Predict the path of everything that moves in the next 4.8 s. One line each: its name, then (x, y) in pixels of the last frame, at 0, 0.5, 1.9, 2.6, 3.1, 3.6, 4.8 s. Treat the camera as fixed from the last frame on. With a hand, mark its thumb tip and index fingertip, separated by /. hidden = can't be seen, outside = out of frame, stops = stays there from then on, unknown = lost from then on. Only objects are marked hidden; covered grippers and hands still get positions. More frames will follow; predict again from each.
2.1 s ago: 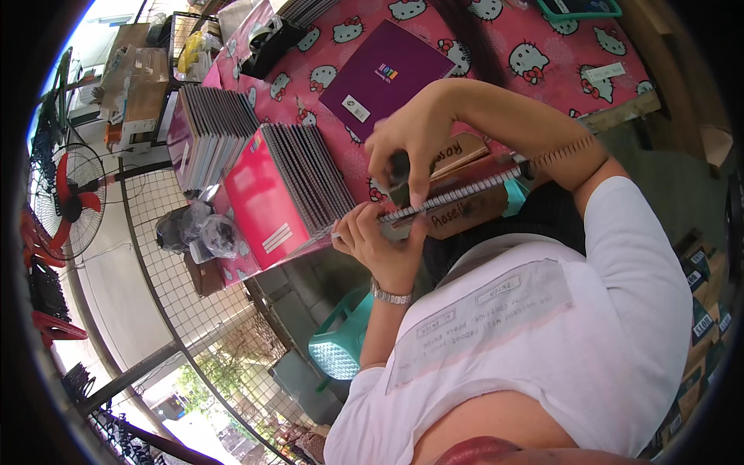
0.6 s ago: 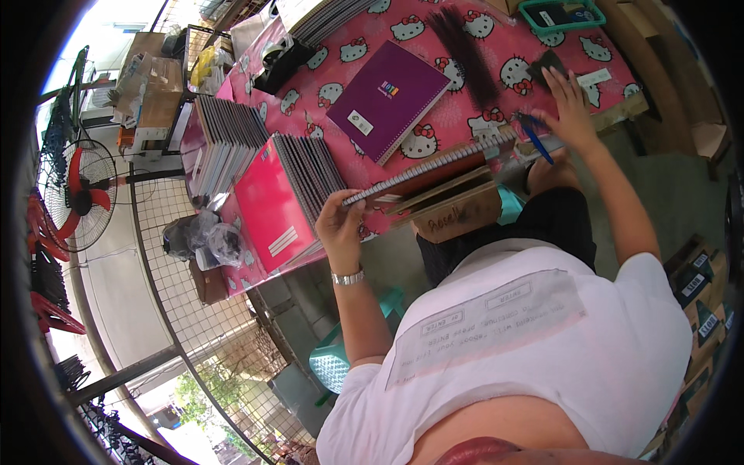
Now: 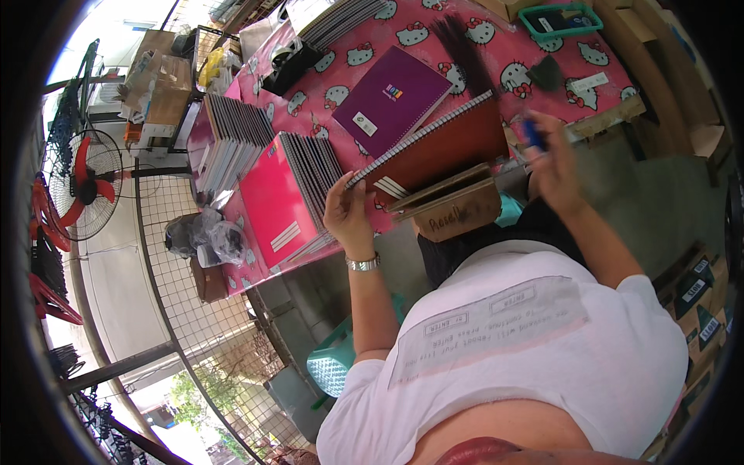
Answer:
red-brown notebook: (436, 149) (445, 139) (274, 196) stops
purple notebook: (392, 100) (392, 100) (392, 100) (394, 92) (389, 93) (385, 89) (426, 170)
blue-handled pliers: (531, 134) (390, 205) (569, 105) stops
left hand: (359, 182)/(349, 173) (367, 183)/(358, 178) (265, 202)/(250, 200) (419, 120)/(411, 109) (409, 112)/(407, 102) (411, 107)/(406, 89) (451, 157)/(438, 154)
right hand: (524, 152)/(530, 120) (407, 225)/(393, 188) (477, 64)/(483, 52) (478, 42)/(473, 36) (442, 74)/(443, 80) (429, 54)/(427, 60) (494, 138)/(480, 128)

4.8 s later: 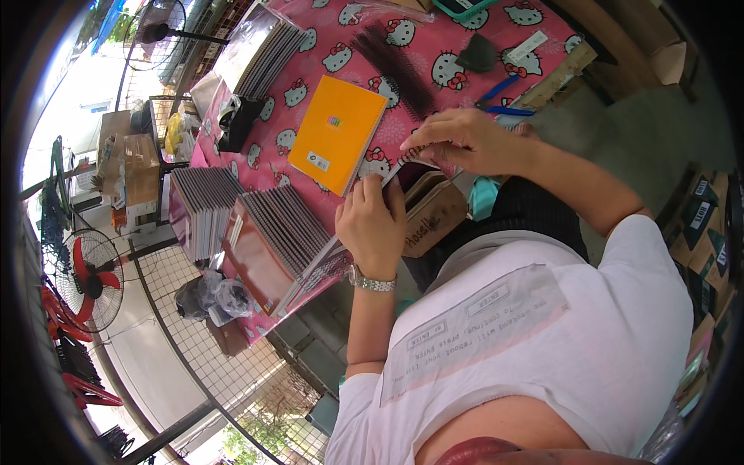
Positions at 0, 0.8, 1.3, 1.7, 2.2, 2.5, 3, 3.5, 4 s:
purple notebook: (366, 209) (349, 229) (350, 229) (350, 227) (387, 191) (385, 208) (390, 213) (378, 233) (413, 199)
dark green rubber pad: (477, 53) (477, 53) (477, 53) (473, 59) (408, 118) (397, 170) (369, 184) (377, 207) (353, 189)
black spiral coil: (424, 148) (413, 146) (418, 155) (447, 133) (456, 132) (475, 128) (448, 163) (448, 157) (450, 166)
left hand: (393, 183)/(379, 184) (399, 171)/(388, 156) (405, 177)/(391, 165) (405, 180)/(394, 169) (395, 190)/(375, 190) (397, 198)/(376, 202) (378, 229)/(358, 227) (375, 233)/(352, 233) (383, 232)/(359, 226)
right hand: (428, 152)/(409, 148) (424, 156)/(394, 140) (421, 165)/(400, 148) (479, 68)/(464, 41) (419, 118)/(375, 137) (416, 184)/(389, 180) (403, 201)/(370, 203) (410, 214)/(371, 225) (399, 209)/(369, 212)

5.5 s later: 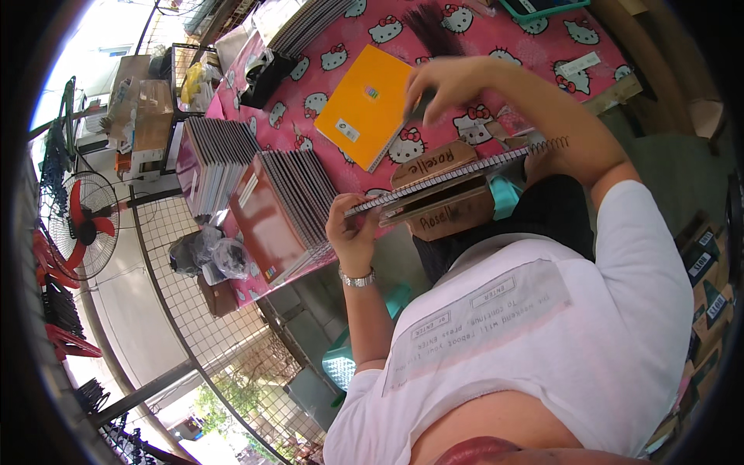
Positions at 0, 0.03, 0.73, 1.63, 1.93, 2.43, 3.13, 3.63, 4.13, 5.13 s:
purple notebook: (439, 180) (439, 181) (433, 159) (440, 155) (443, 151) (329, 165) (272, 212) stops
yellow notebook: (369, 106) (369, 106) (369, 106) (369, 106) (369, 106) (369, 106) (373, 99) (366, 93) (392, 148) (399, 180)
dark green rubber pad: (421, 102) (431, 76) (520, 43) stops
blue-handled pliers: hidden hidden (546, 130) (375, 228) (368, 222) (436, 174) (541, 87) stops
black spiral coil: (456, 172) (455, 172) (429, 130) (429, 134) (430, 128) hidden hidden hidden hidden hidden
left hand: (376, 208)/(360, 198) (375, 208)/(358, 197) (357, 178)/(350, 172) (359, 179)/(354, 172) (359, 186)/(354, 169) (279, 232)/(272, 227) (361, 136)/(349, 123) (406, 124)/(390, 100) (342, 139)/(358, 111) (437, 167)/(433, 150)
right hand: (438, 123)/(422, 109) (445, 97)/(433, 80) (543, 125)/(549, 95) (391, 232)/(388, 194) (386, 219)/(380, 191) (438, 177)/(432, 144) (414, 85)/(417, 65) (395, 84)/(400, 61) (437, 116)/(422, 100) (444, 28)/(438, 21)

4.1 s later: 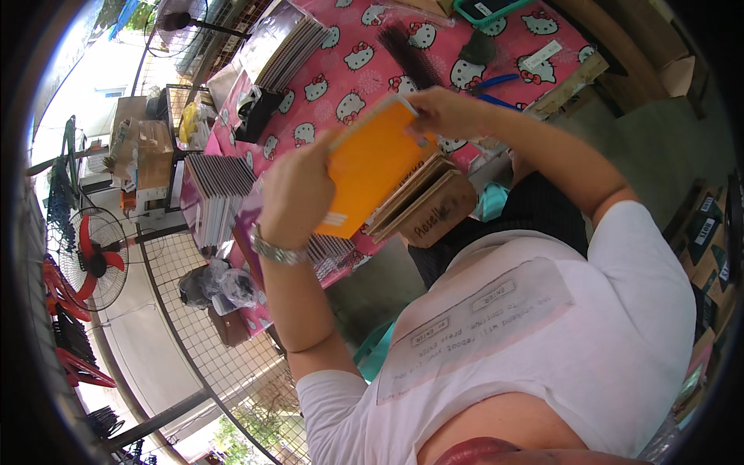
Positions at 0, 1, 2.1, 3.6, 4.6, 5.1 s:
yellow notebook: (370, 165) (379, 190) (390, 194) (387, 195) (387, 205) (420, 178)
dark green rubber pad: (479, 48) (479, 48) (479, 48) (436, 141) (406, 172) (384, 163)
black spiral coil: hidden hidden (451, 144) (483, 125) (484, 125) (472, 142)
left hand: (322, 162)/(334, 135) (412, 176)/(406, 161) (419, 167)/(413, 164) (413, 179)/(396, 175) (389, 210)/(370, 207) (381, 212)/(360, 216)
right hand: (408, 130)/(393, 118) (410, 47)/(405, 41) (456, 141)/(444, 145) (438, 135)/(412, 148) (423, 188)/(399, 196) (413, 184)/(393, 193)

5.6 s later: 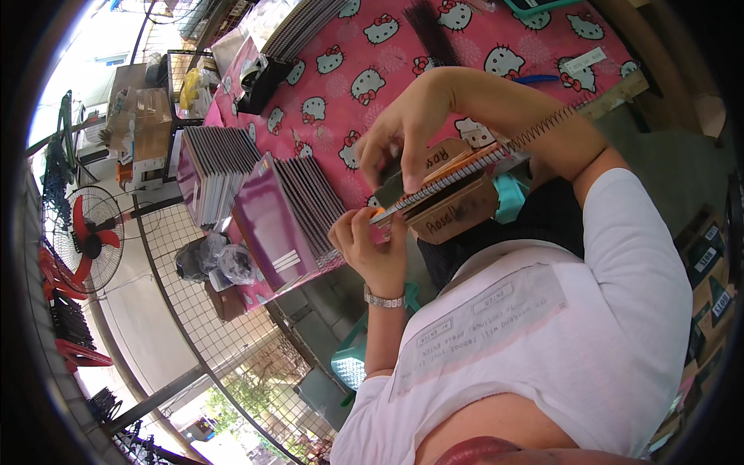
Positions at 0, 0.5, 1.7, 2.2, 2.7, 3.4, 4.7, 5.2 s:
purple notebook: (271, 221) (271, 221) (271, 221) (271, 221) (271, 221) (271, 221) (288, 214) (291, 168)
yellow notebook: (442, 177) (438, 176) (421, 181) (420, 169) (420, 143) (426, 141) (203, 276) (271, 228)
dark green rubber pad: (392, 186) (390, 202) (406, 102) (524, 47) stops
blue-handled pliers: (535, 79) (535, 79) (535, 79) (523, 111) (437, 189) (377, 240) hidden hidden
black spiral coil: (494, 156) (477, 155) (432, 173) (414, 157) (395, 137) (397, 135) (173, 296) (250, 252)
left hand: (394, 213)/(372, 212) (384, 224)/(362, 222) (366, 223)/(349, 221) (352, 214)/(345, 207) (364, 204)/(355, 205) (361, 214)/(355, 205) (201, 335)/(198, 331) (267, 285)/(265, 282)
right hand: (421, 202)/(399, 203) (413, 210)/(391, 207) (420, 121)/(409, 102) (520, 121)/(520, 85) (472, 186)/(443, 152) (406, 235)/(378, 212) (257, 188)/(255, 165) (249, 142)/(257, 130)

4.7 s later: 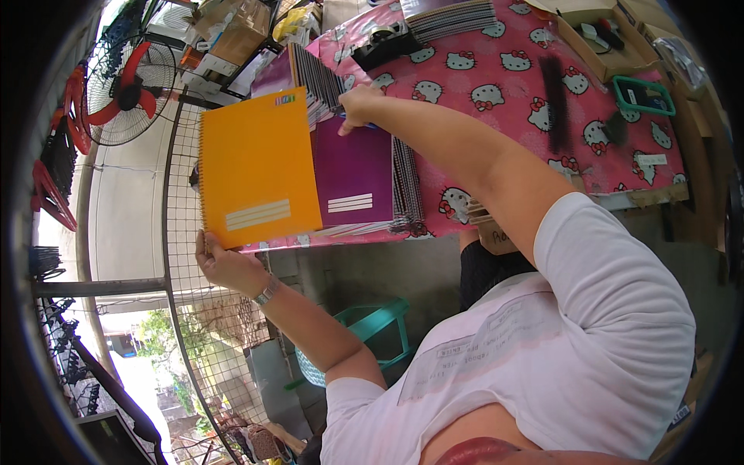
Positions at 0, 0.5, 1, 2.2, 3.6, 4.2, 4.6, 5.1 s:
purple notebook: (352, 169) (386, 126) (298, 57) (319, 165) hidden hidden (364, 166) (364, 166)
yellow notebook: (259, 166) (336, 169) (341, 180) hidden hidden hidden hidden hidden
blue-handled pliers: hidden hidden (334, 69) (612, 169) stops
black spiral coil: (201, 174) (297, 183) hidden hidden hidden hidden hidden hidden
stack of blue notebooks: hidden hidden hidden hidden (660, 163) (690, 164) hidden (503, 56)
left hand: (207, 232)/(206, 228) (297, 224)/(295, 221) (286, 202)/(289, 197) (301, 195)/(288, 177) (498, 76)/(480, 68) (549, 23)/(529, 17) (684, 148)/(676, 138) (453, 61)/(465, 63)
right hand: (345, 125)/(352, 104) (372, 78)/(381, 74) (307, 90)/(322, 66) (714, 136)/(713, 134) (669, 161)/(659, 167) (696, 158)/(690, 168) unknown

